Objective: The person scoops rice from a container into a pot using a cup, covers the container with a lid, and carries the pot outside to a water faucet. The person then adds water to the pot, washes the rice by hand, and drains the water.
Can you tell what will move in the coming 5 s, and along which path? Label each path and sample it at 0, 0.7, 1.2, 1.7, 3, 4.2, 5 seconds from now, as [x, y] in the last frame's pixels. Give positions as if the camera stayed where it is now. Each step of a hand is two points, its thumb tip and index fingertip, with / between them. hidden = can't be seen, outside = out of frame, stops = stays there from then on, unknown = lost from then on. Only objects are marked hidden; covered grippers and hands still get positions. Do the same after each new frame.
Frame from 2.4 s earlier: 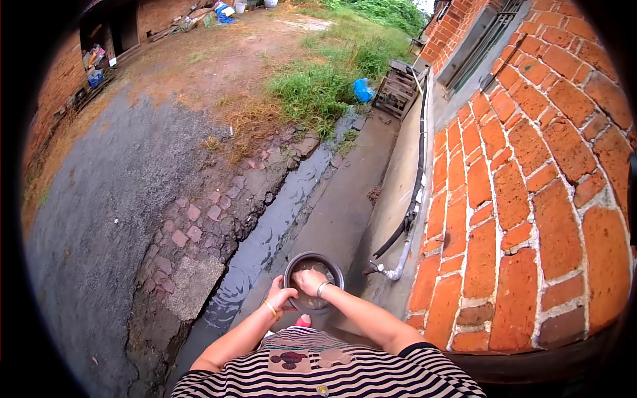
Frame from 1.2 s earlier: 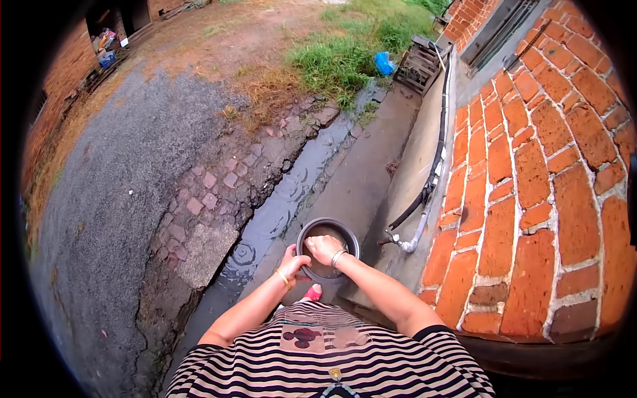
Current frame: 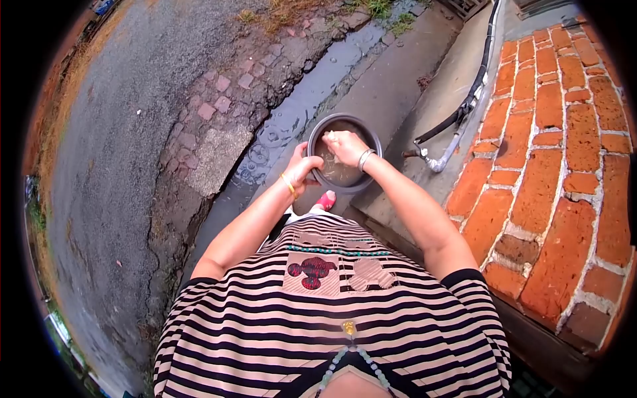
round metal rice pot: [344, 152] [345, 153] [346, 152] [341, 144] [347, 150] [359, 150] [359, 152]
left hand: [322, 165]/[311, 144] [322, 162]/[310, 143] [322, 163]/[319, 145] [317, 155]/[310, 137] [326, 161]/[314, 143] [339, 159]/[324, 140] [337, 162]/[326, 143]
right hand: [325, 137]/[330, 146] [326, 164]/[334, 155] [325, 135]/[327, 148] [338, 141]/[336, 126] [327, 164]/[331, 153] [344, 158]/[348, 147] [339, 140]/[347, 150]

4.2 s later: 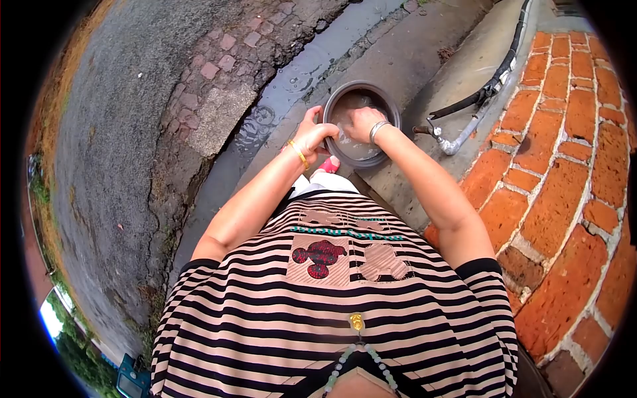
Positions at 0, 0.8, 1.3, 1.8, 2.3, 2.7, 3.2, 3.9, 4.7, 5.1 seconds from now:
round metal rice pot: [361, 124] [362, 126] [349, 105] [328, 94] [302, 88] [278, 89] [252, 95] [246, 98] stops
left hand: [336, 134]/[322, 109] [335, 136]/[325, 113] [322, 114]/[313, 91] [301, 101]/[293, 82] [278, 99]/[271, 85] [262, 97]/[250, 91] [243, 95]/[225, 100] [236, 98]/[216, 106] [237, 96]/[214, 104] [238, 95]/[213, 101]
right hand: [345, 130]/[352, 118] [340, 111]/[349, 121] [349, 113]/[350, 111] [322, 87]/[325, 80] [297, 65]/[294, 63] [327, 55]/[323, 52] [398, 131]/[394, 130] [409, 135]/[405, 133] stops

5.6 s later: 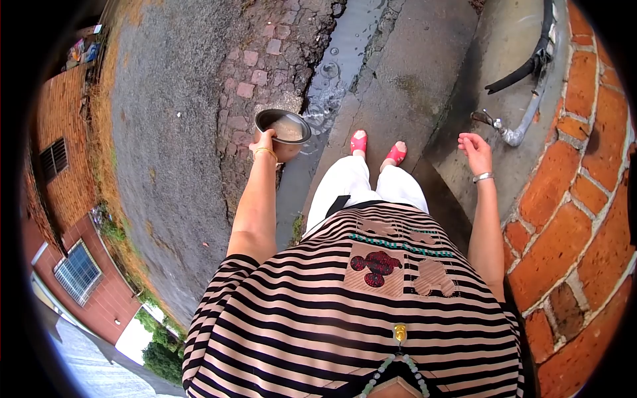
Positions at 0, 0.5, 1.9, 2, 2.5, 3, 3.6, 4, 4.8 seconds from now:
round metal rice pot: [283, 132] [282, 135] [280, 136] [280, 135] [280, 135] [282, 132] [327, 115] [429, 115] [455, 115]
left hand: [274, 134]/[254, 144] [273, 135]/[256, 145] [272, 137]/[249, 145] [272, 137]/[249, 146] [273, 136]/[249, 145] [276, 135]/[252, 142] [318, 124]/[300, 120] [421, 120]/[399, 103] [446, 120]/[423, 103]

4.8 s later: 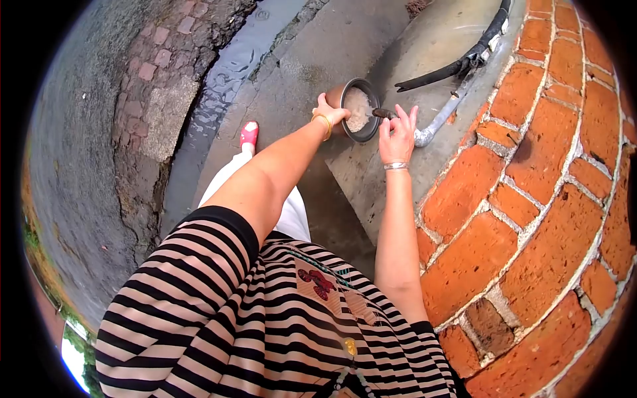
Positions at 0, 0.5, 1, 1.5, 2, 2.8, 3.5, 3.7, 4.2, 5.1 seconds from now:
round metal rice pot: [354, 109] [357, 107] [357, 107] [359, 111] [349, 119] [326, 141] [327, 155] [323, 153] [317, 148] [317, 148]
left hand: [343, 115]/[319, 94] [343, 114]/[319, 93] [345, 113]/[320, 93] [348, 116]/[324, 95] [336, 122]/[315, 102] [295, 151]/[285, 114] [295, 169]/[284, 126] [291, 168]/[279, 124] [281, 168]/[267, 121] [283, 170]/[268, 124]
right hand: [386, 120]/[390, 131] [385, 120]/[388, 129] [381, 131]/[385, 129] [382, 134]/[382, 121] [382, 104]/[384, 91] [306, 146]/[318, 125] [300, 138]/[306, 139] [295, 138]/[307, 142] [291, 152]/[303, 131] [308, 134]/[316, 124]

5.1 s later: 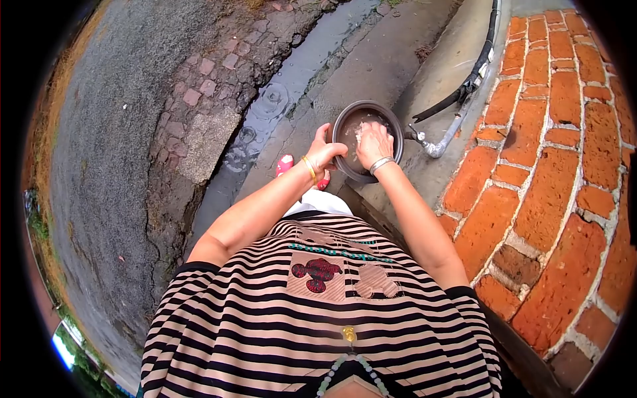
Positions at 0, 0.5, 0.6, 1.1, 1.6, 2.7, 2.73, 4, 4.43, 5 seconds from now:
right hand: [359, 135]/[363, 130] [336, 153]/[335, 139] [340, 153]/[337, 146] [351, 127]/[354, 123] [339, 155]/[337, 146] [344, 156]/[352, 154] [342, 158]/[348, 156] [341, 154]/[339, 149] [353, 124]/[357, 125] [340, 156]/[342, 151]

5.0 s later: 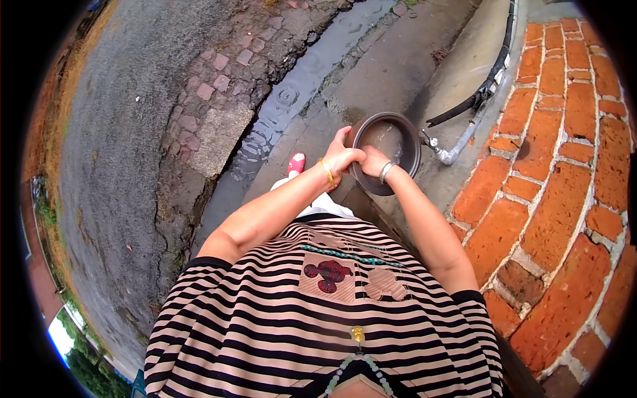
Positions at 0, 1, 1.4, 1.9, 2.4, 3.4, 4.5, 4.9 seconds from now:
right hand: [351, 160]/[353, 155] [361, 156]/[364, 149] [354, 140]/[352, 139] [366, 130]/[373, 123] [350, 149]/[349, 141] [348, 159]/[349, 152] [354, 158]/[358, 153] [359, 145]/[361, 145]

